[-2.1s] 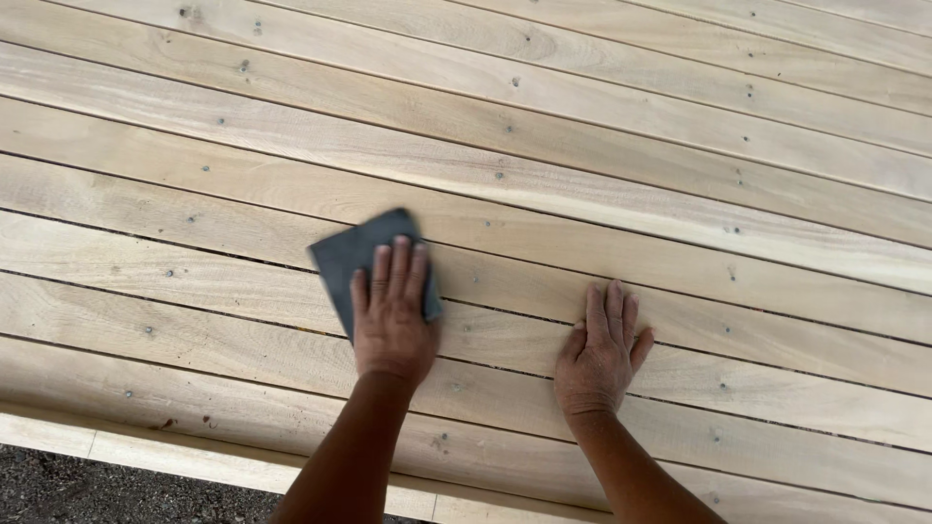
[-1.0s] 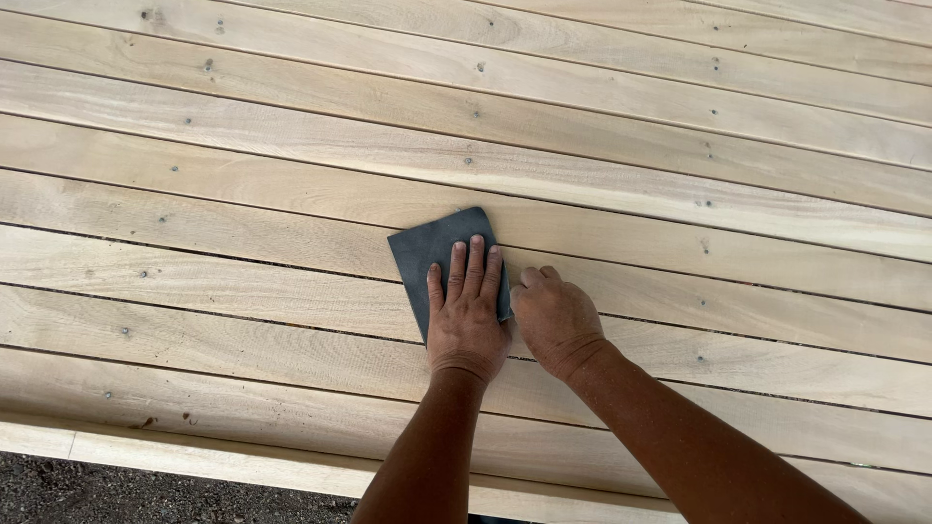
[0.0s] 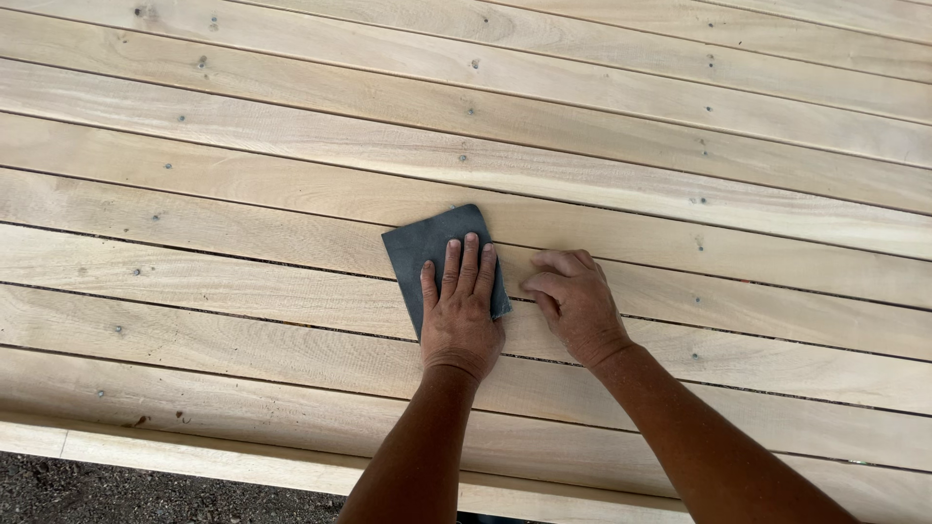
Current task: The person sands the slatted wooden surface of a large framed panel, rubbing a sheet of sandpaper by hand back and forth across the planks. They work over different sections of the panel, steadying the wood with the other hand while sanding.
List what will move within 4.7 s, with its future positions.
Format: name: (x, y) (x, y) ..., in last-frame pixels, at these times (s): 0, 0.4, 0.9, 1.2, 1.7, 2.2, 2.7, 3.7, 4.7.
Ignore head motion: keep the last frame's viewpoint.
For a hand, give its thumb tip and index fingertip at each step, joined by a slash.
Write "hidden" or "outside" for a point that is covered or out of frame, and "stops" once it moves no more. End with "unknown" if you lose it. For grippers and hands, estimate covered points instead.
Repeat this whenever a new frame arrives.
dark gray sandpaper sheet: (446, 269) (471, 277) (339, 248) (521, 266) (431, 246) (271, 242) (94, 229) (272, 189) (265, 158)
left hand: (497, 303)/(488, 245) (521, 315)/(513, 253) (415, 270)/(392, 209) (546, 303)/(566, 244) (483, 278)/(461, 213) (343, 258)/(294, 203) (203, 247)/(156, 188) (293, 233)/(313, 169) (311, 190)/(288, 119)
right hand: (535, 295)/(531, 287) (656, 299)/(656, 269) (651, 300)/(652, 268) (636, 294)/(653, 262) (614, 290)/(654, 252) (592, 273)/(643, 247) (465, 258)/(512, 229) (401, 241)/(443, 210) (384, 245)/(438, 212)

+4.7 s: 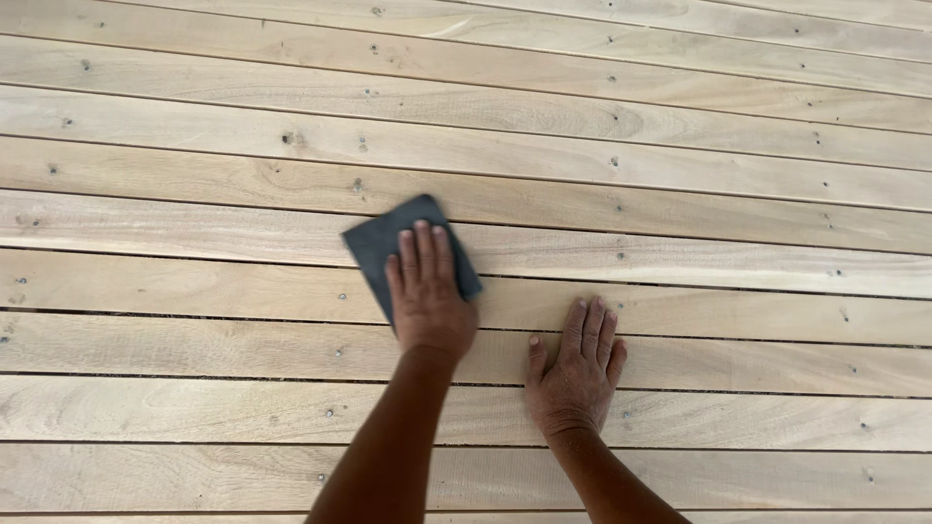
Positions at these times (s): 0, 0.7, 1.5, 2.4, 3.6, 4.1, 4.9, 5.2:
dark gray sandpaper sheet: (411, 263) (504, 251) (453, 221) (300, 292) (364, 295) (447, 270) (368, 315) (540, 356)
left hand: (455, 289)/(433, 224) (530, 288)/(532, 226) (486, 257)/(492, 194) (366, 310)/(323, 253) (423, 319)/(387, 257) (490, 317)/(496, 254) (428, 326)/(393, 272) (571, 401)/(569, 328)
right hand: (537, 337)/(587, 301) (532, 337)/(585, 304) (544, 342)/(584, 308) (557, 339)/(590, 304) (661, 371)/(679, 337) (665, 382)/(679, 342) stops

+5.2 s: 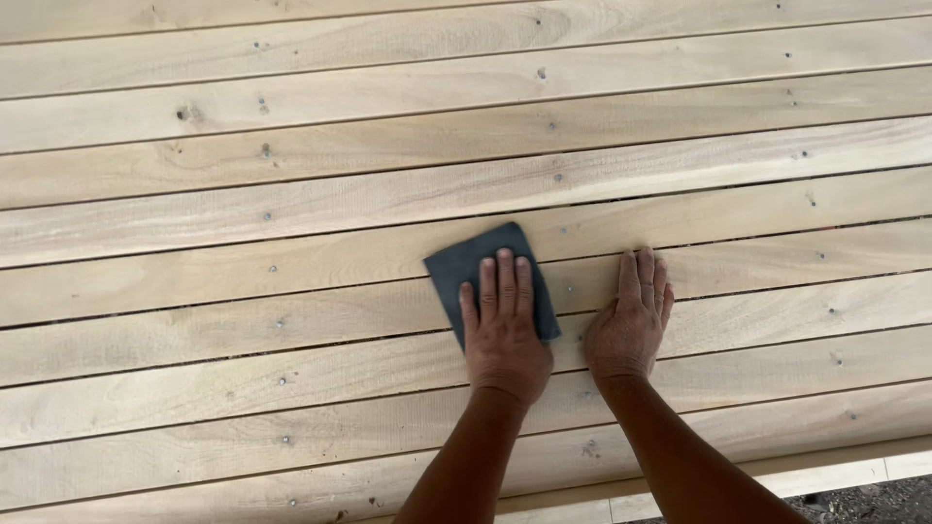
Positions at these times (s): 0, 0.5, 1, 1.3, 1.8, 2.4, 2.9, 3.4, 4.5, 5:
dark gray sandpaper sheet: (491, 291) (385, 313) (394, 321) (395, 315) (241, 336) (196, 345) (102, 344) (223, 305) (222, 307) (159, 314)
left hand: (528, 331)/(515, 258) (444, 322)/(394, 273) (447, 343)/(420, 286) (456, 326)/(403, 277) (324, 324)/(270, 283) (258, 366)/(227, 304) (174, 372)/(168, 344) (244, 353)/(269, 352) (260, 346)/(271, 357) (189, 351)/(210, 363)
right hand: (619, 297)/(630, 253) (686, 271)/(682, 244) (676, 271)/(675, 245) (667, 270)/(675, 242) (668, 269)/(686, 232) (451, 275)/(492, 233) (413, 281)/(451, 238) stops

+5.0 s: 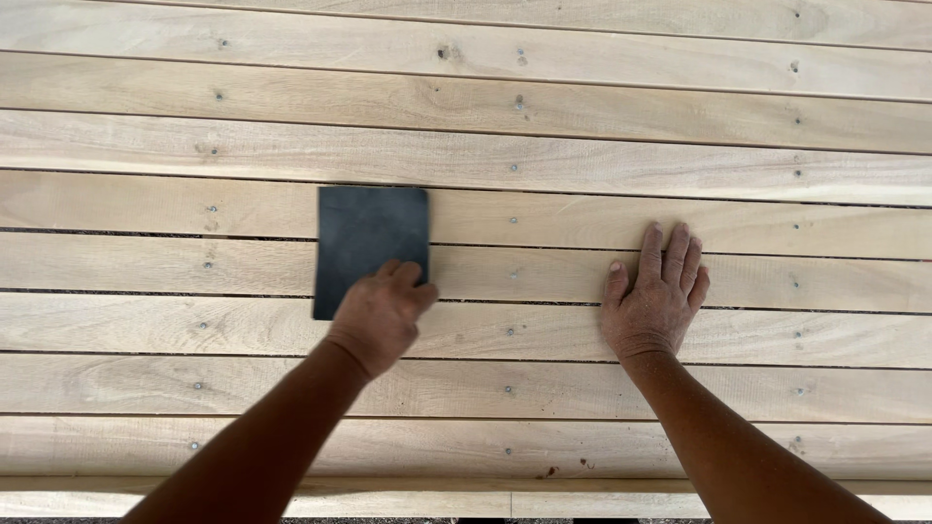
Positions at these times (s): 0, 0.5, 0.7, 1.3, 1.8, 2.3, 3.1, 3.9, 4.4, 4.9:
dark gray sandpaper sheet: (373, 252) (380, 256) (381, 255) (395, 252) (462, 255) (415, 260) (305, 254) (476, 254) (334, 251) (438, 254)
left hand: (394, 293)/(413, 307) (408, 300)/(421, 309) (411, 301)/(427, 300) (441, 287)/(449, 294) (514, 292)/(512, 303) (457, 305)/(466, 307) (343, 299)/(351, 304) (553, 304)/(531, 307) (371, 292)/(381, 301) (481, 308)/(486, 305)
right hand: (617, 265)/(660, 226) (616, 263)/(659, 225) (617, 264)/(661, 226) (617, 263)/(660, 224) (614, 261)/(658, 223) (614, 261)/(655, 224) (557, 301)/(603, 271) stops

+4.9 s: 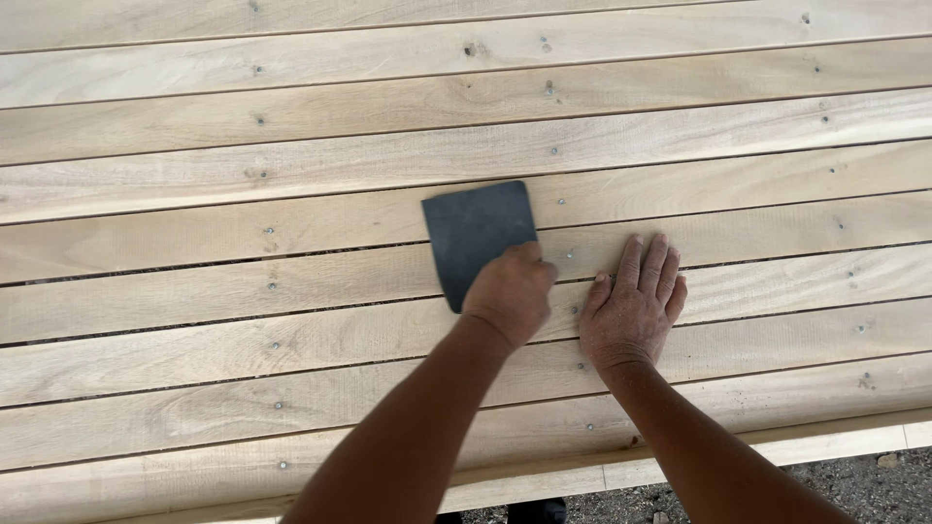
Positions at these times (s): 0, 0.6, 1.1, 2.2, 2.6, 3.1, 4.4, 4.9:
dark gray sandpaper sheet: (484, 245) (413, 252) (443, 250) (404, 255) (425, 252) (475, 246) (414, 253) (505, 242)
left hand: (533, 291)/(538, 288) (445, 294)/(455, 302) (487, 291)/(499, 295) (444, 298)/(455, 302) (472, 293)/(482, 300) (514, 290)/(518, 295) (460, 289)/(469, 297) (551, 287)/(553, 285)

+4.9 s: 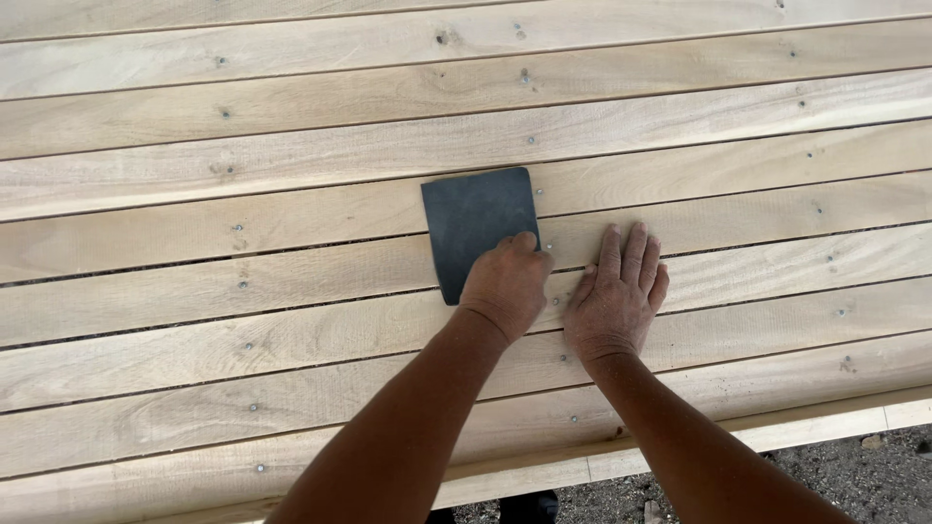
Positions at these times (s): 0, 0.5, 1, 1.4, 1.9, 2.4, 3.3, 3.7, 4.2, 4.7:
dark gray sandpaper sheet: (484, 234) (349, 247) (505, 224) (200, 259) (489, 243) (320, 269) (461, 281) (289, 349) (459, 291) (321, 336)
left hand: (531, 279)/(533, 277) (396, 286)/(411, 271) (561, 269)/(554, 203) (290, 248)/(244, 203) (533, 292)/(526, 223) (398, 272)/(342, 229) (511, 326)/(502, 259) (342, 383)/(353, 336) (500, 343)/(512, 289) (362, 379)/(378, 321)

